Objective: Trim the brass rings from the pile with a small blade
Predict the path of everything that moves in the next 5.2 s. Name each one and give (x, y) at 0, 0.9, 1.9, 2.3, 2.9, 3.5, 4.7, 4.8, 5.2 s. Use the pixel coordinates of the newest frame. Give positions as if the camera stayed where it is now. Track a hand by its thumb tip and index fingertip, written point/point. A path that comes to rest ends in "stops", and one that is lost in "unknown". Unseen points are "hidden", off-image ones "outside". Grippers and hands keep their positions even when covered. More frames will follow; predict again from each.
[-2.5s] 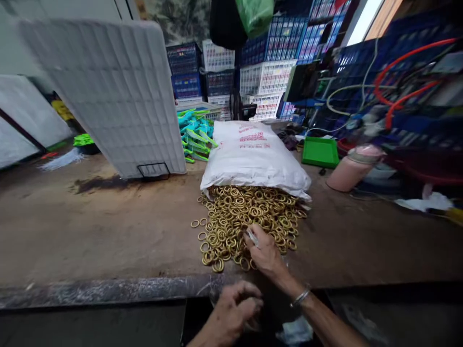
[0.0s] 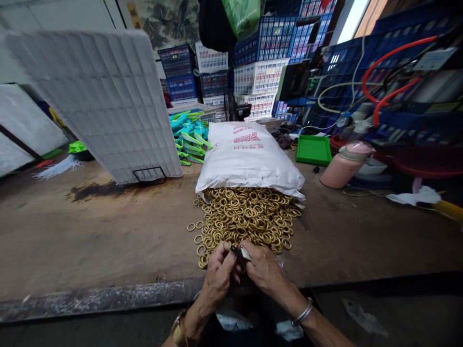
small blade with white handle: (242, 253) (188, 228) (184, 237) (226, 276) (265, 278) (261, 284) (256, 271) (250, 271) (260, 269)
brass ring: (234, 251) (176, 281) hidden hidden hidden hidden hidden hidden hidden
brass ring: (191, 227) hidden hidden (212, 281) (251, 287) (253, 280) (245, 289) hidden hidden
bunch of brass rings: hidden hidden hidden hidden hidden hidden (238, 315) (237, 316) (237, 301)
left hand: (236, 250)/(236, 257) (173, 275)/(179, 274) (176, 265)/(179, 259) (215, 282)/(216, 289) (256, 288)/(256, 302) (251, 281)/(251, 291) (242, 283)/(248, 292) (242, 284)/(245, 284) (241, 275)/(241, 281)
right hand: (250, 260)/(241, 258) (196, 233)/(193, 228) (194, 241)/(191, 241) (214, 275)/(225, 288) (249, 277)/(254, 288) (262, 287)/(254, 286) (265, 278)/(254, 263) (262, 278)/(251, 261) (262, 273)/(255, 268)

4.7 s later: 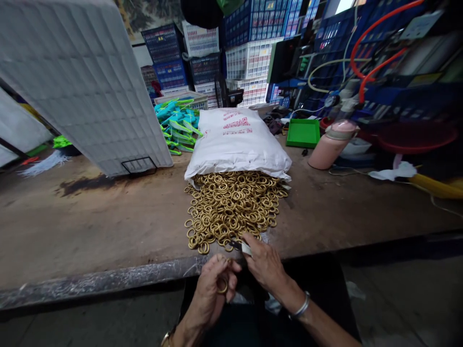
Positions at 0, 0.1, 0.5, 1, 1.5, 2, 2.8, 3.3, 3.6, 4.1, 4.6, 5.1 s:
small blade with white handle: (243, 248) (238, 248) (246, 245) (246, 250) (246, 248) (237, 258) (234, 248) (230, 245) (233, 251) (237, 250) (240, 246) (233, 254)
brass ring: hidden hidden hidden (233, 250) (232, 253) (227, 255) (221, 264) hidden hidden hidden hidden hidden
bunch of brass rings: (222, 284) (221, 285) (222, 274) hidden hidden hidden (214, 285) (207, 277) hidden hidden hidden hidden
left hand: (226, 257)/(232, 265) (226, 258)/(230, 258) (226, 250)/(227, 256) (233, 253)/(236, 263) (229, 252)/(232, 262) (225, 252)/(226, 260) (218, 259)/(226, 269) (210, 252)/(211, 259) (224, 250)/(225, 253) (228, 253)/(231, 261) (223, 251)/(225, 263) (224, 250)/(224, 261)
right hand: (251, 253)/(241, 241) (248, 254)/(239, 240) (248, 249)/(241, 245) (235, 245)/(238, 257) (234, 245)/(235, 256) (244, 266)/(234, 263) (241, 255)/(236, 251) (240, 250)/(236, 245) (240, 255)/(234, 252) (228, 245)/(233, 257) (230, 242)/(232, 254) (241, 262)/(230, 256)

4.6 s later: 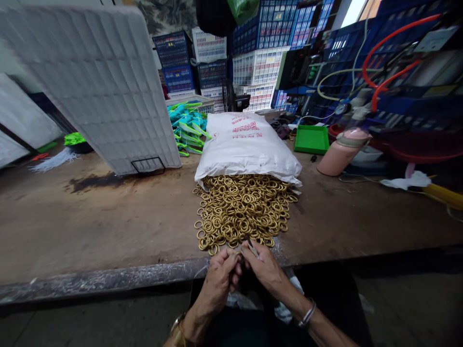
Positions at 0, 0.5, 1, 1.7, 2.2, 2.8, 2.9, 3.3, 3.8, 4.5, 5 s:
small blade with white handle: (252, 249) (245, 257) (244, 244) (252, 241) (249, 248) (246, 248) (247, 248) (239, 256) (244, 250) (244, 249) (236, 234)
brass ring: (238, 252) (236, 254) (232, 259) hidden hidden hidden hidden hidden hidden hidden hidden
brass ring: hidden hidden hidden hidden (235, 250) (234, 254) (234, 254) (230, 254) (237, 263) (230, 259) hidden
bunch of brass rings: hidden hidden (226, 281) (221, 272) (220, 263) hidden hidden hidden (221, 276) (221, 283) (216, 278)
left hand: (237, 253)/(238, 265) (238, 253)/(237, 263) (229, 255)/(233, 268) (225, 251)/(227, 255) (235, 254)/(237, 261) (233, 253)/(235, 264) (233, 253)/(235, 264) (231, 252)/(230, 262) (233, 262)/(232, 273) (227, 261)/(229, 271) (220, 255)/(224, 255)
right hand: (242, 245)/(245, 257) (252, 266)/(241, 259) (257, 253)/(244, 237) (241, 242)/(242, 245) (235, 247)/(238, 251) (236, 245)/(242, 256) (236, 244)/(240, 255) (247, 261)/(239, 259) (253, 258)/(247, 254) (254, 256)/(246, 251) (243, 239)/(238, 232)

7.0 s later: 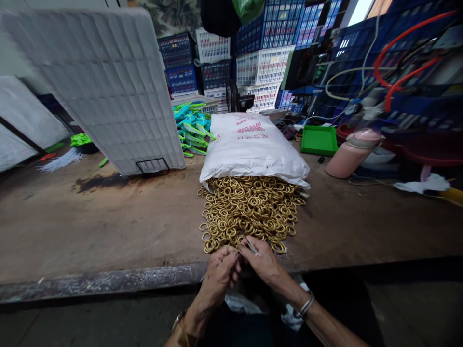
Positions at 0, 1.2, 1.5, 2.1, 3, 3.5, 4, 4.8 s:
small blade with white handle: (252, 248) (243, 251) (253, 246) (242, 248) (257, 245) (259, 241) (251, 250) (250, 250)
bunch of brass rings: hidden (222, 266) (220, 276) (216, 273) (227, 275) (228, 266) (226, 264) (225, 264)
left hand: (238, 250)/(239, 261) (237, 256)/(237, 265) (224, 254)/(227, 262) (218, 253)/(221, 255) (233, 255)/(230, 258) (243, 257)/(247, 252) (241, 256)/(245, 262) (240, 253)/(241, 262)
right hand: (240, 245)/(244, 254) (257, 257)/(248, 252) (261, 252)/(252, 247) (252, 253)/(244, 250) (244, 247)/(245, 249) (245, 253)/(245, 252) (240, 248)/(245, 262) (240, 248)/(244, 260)

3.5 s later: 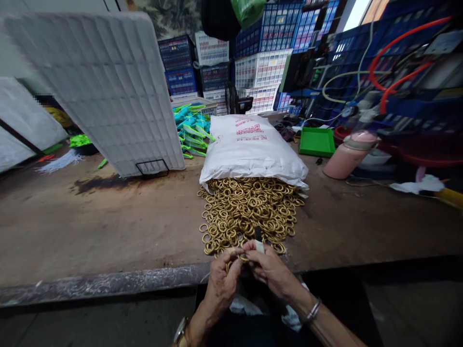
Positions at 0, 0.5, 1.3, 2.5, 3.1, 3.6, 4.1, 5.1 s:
small blade with white handle: (259, 242) (252, 251) (250, 251) (242, 258) (240, 260) (241, 260) (244, 255) (240, 259)
brass ring: (244, 257) (240, 253) (238, 253) (234, 255) (234, 256) (234, 257) (237, 256) (234, 259)
bunch of brass rings: (229, 267) (226, 265) (225, 265) (220, 262) (219, 263) (220, 264) (222, 266) (220, 268)
left hand: (243, 258)/(247, 252) (242, 256)/(246, 262) (240, 254)/(241, 262) (232, 253)/(232, 257) (232, 252)/(232, 254) (233, 254)/(233, 258) (236, 256)/(235, 261) (235, 260)/(234, 268)
right hand: (245, 254)/(245, 252) (241, 248)/(245, 262) (240, 249)/(244, 261) (247, 264)/(239, 263) (253, 266)/(242, 260) (249, 261)/(242, 257) (255, 260)/(244, 254) (250, 266)/(239, 260)

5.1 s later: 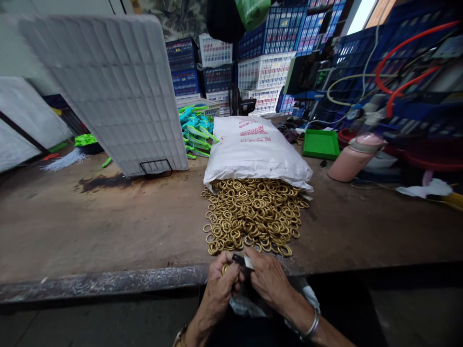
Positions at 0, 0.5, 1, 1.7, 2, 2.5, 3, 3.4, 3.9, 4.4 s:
small blade with white handle: (245, 260) (242, 265) (242, 267) (243, 265) (249, 258) (251, 257) (243, 276) (245, 271) stops
brass ring: (239, 260) (239, 259) (239, 261) (236, 266) (236, 264) (236, 267) (239, 271) hidden hidden hidden
bunch of brass rings: (225, 269) (224, 271) (224, 273) (221, 276) (219, 273) (219, 277) (222, 283) (221, 279) (224, 278) (225, 278)
left hand: (240, 261)/(239, 268) (239, 262)/(237, 269) (240, 265)/(237, 272) (236, 269)/(235, 276) (232, 267)/(231, 271) (233, 271)/(232, 274) (237, 276)/(236, 282) (238, 270)/(236, 278) stops
right hand: (254, 267)/(244, 261) (254, 273)/(242, 265) (254, 273)/(243, 266) (250, 270)/(241, 269) (254, 267)/(243, 264) (262, 267)/(250, 261) (260, 283)/(245, 274) (260, 279)/(246, 270) (263, 276)/(249, 267) (262, 272)/(250, 265)

